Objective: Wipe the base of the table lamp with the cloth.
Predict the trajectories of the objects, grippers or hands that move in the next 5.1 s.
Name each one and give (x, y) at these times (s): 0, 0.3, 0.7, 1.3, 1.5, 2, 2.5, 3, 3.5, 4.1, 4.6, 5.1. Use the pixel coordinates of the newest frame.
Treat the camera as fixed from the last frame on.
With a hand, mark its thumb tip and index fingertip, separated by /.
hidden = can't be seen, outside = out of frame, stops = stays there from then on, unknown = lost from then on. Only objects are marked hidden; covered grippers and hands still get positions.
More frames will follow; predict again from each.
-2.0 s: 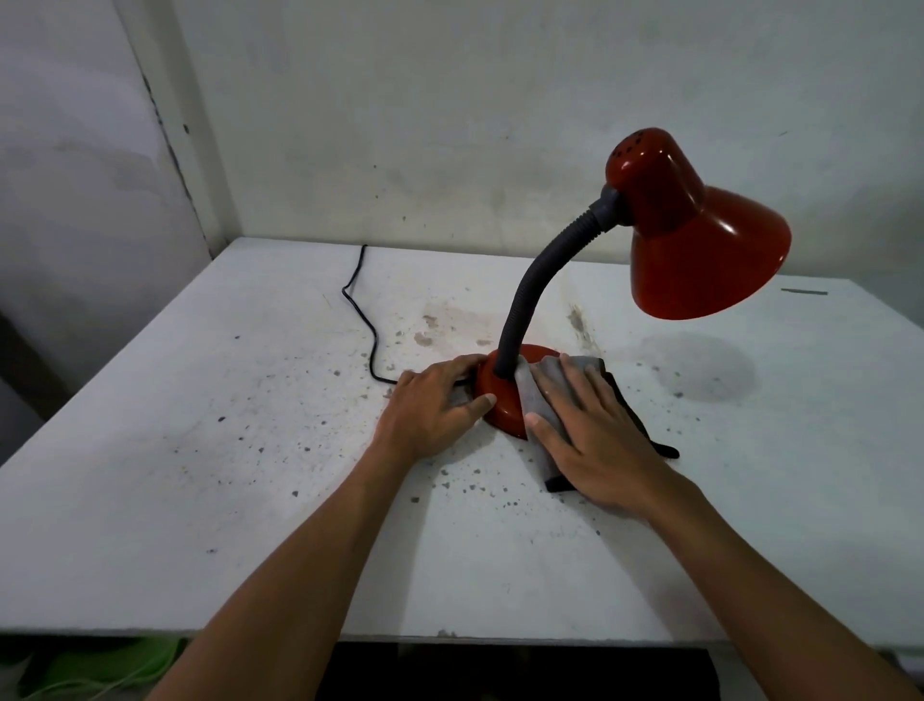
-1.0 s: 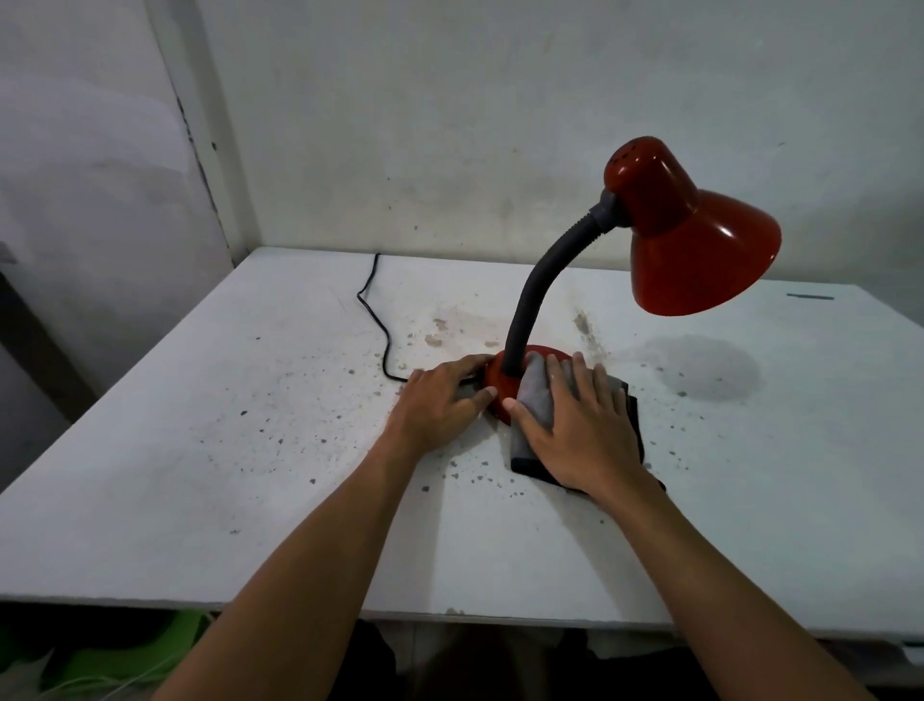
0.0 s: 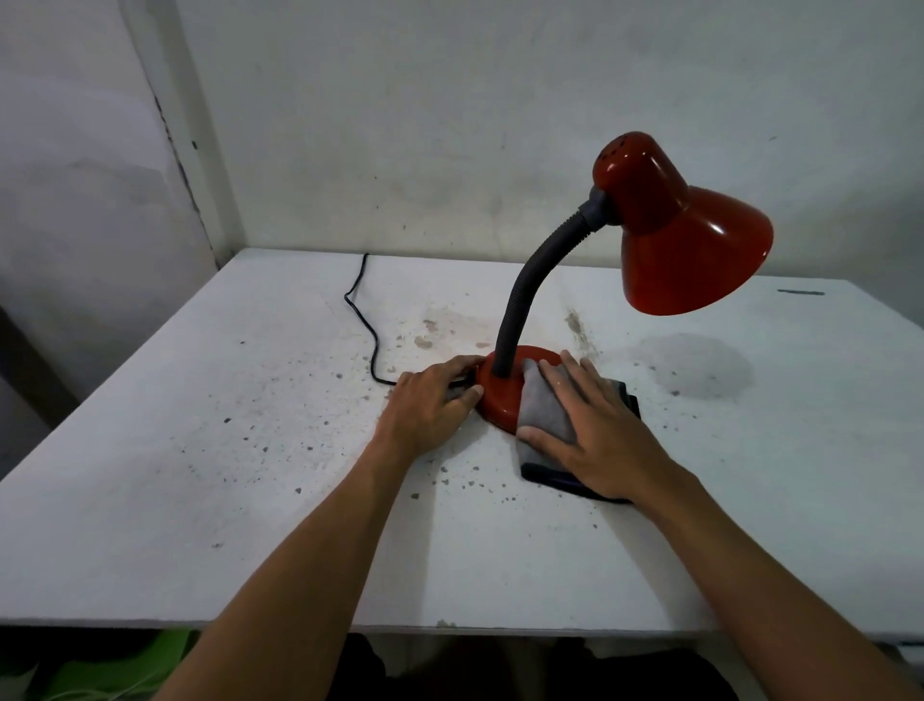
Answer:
gray cloth with dark trim: (573, 429) (539, 421) (576, 431) (576, 431) (584, 444) (557, 442) (612, 435) (566, 422) (572, 432) (611, 437) (610, 440) (616, 433)
left hand: (479, 384)/(482, 357) (477, 386)/(481, 359) (478, 386)/(482, 358) (481, 383)/(484, 357) (481, 384)/(484, 358) (482, 385)/(485, 359) (479, 384)/(484, 358) (480, 384)/(486, 357) (480, 384)/(485, 358) (507, 401)/(488, 358) (487, 412)/(482, 357) (496, 398)/(487, 355)
right hand: (521, 429)/(545, 357) (477, 403)/(530, 348) (528, 427)/(548, 357) (530, 436)/(531, 368) (546, 451)/(538, 383) (523, 460)/(509, 394) (571, 438)/(584, 363) (517, 431)/(531, 349) (516, 427)/(548, 356) (549, 435)/(575, 357) (550, 435)/(573, 360) (583, 393)/(570, 354)

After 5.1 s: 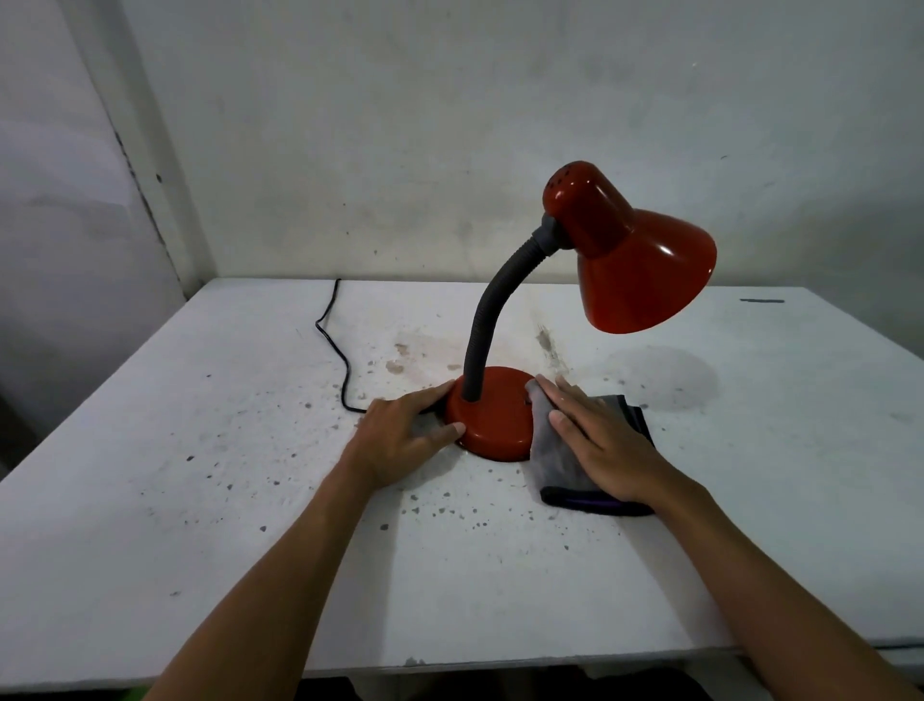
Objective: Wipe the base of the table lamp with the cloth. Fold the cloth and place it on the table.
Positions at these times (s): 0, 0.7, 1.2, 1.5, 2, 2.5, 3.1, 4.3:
gray cloth with dark trim: (585, 449) (575, 449) (574, 435) (584, 431) (591, 433) (592, 453) (616, 457) (494, 433)
left hand: (464, 421)/(456, 377) (467, 419)/(456, 374) (467, 418)/(456, 373) (467, 418)/(456, 373) (465, 421)/(457, 373) (465, 420)/(456, 372) (466, 421)/(456, 374) (462, 449)/(454, 426)
right hand: (550, 411)/(537, 373) (534, 396)/(527, 364) (527, 385)/(507, 355) (541, 393)/(522, 366) (552, 396)/(526, 382) (547, 408)/(521, 402) (571, 406)/(561, 384) (530, 336)/(532, 326)

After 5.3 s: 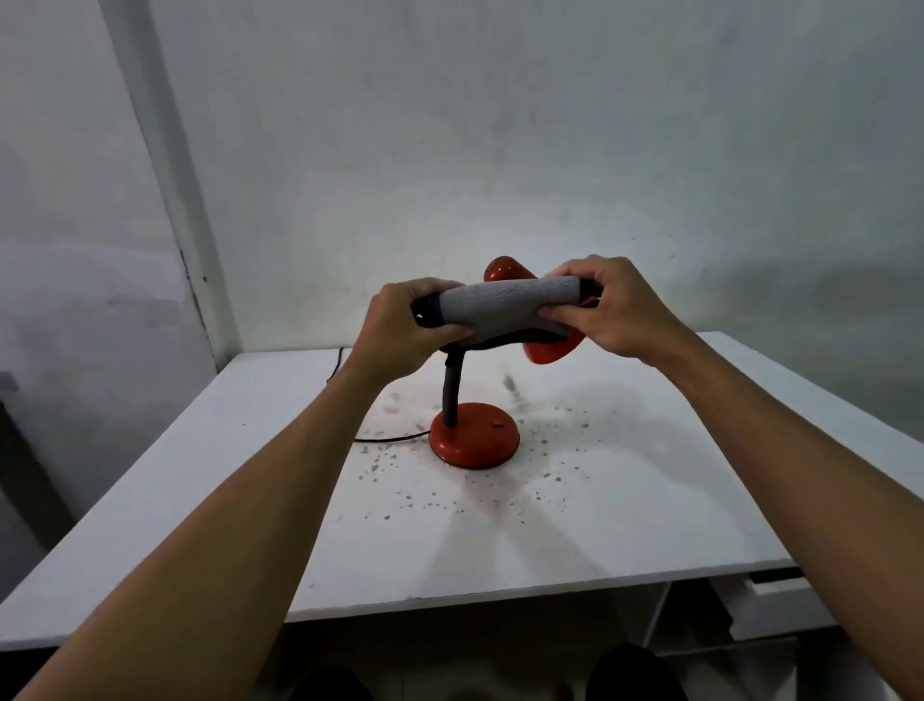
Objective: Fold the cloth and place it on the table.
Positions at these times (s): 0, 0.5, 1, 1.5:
gray cloth with dark trim: (507, 309) (741, 281) (720, 431) (706, 449)
left hand: (467, 333)/(462, 292) (660, 277)/(686, 264) (697, 442)/(685, 427) (685, 420)/(650, 410)
right hand: (543, 310)/(537, 284) (781, 298)/(778, 287) (758, 423)/(751, 422) (709, 428)/(710, 417)

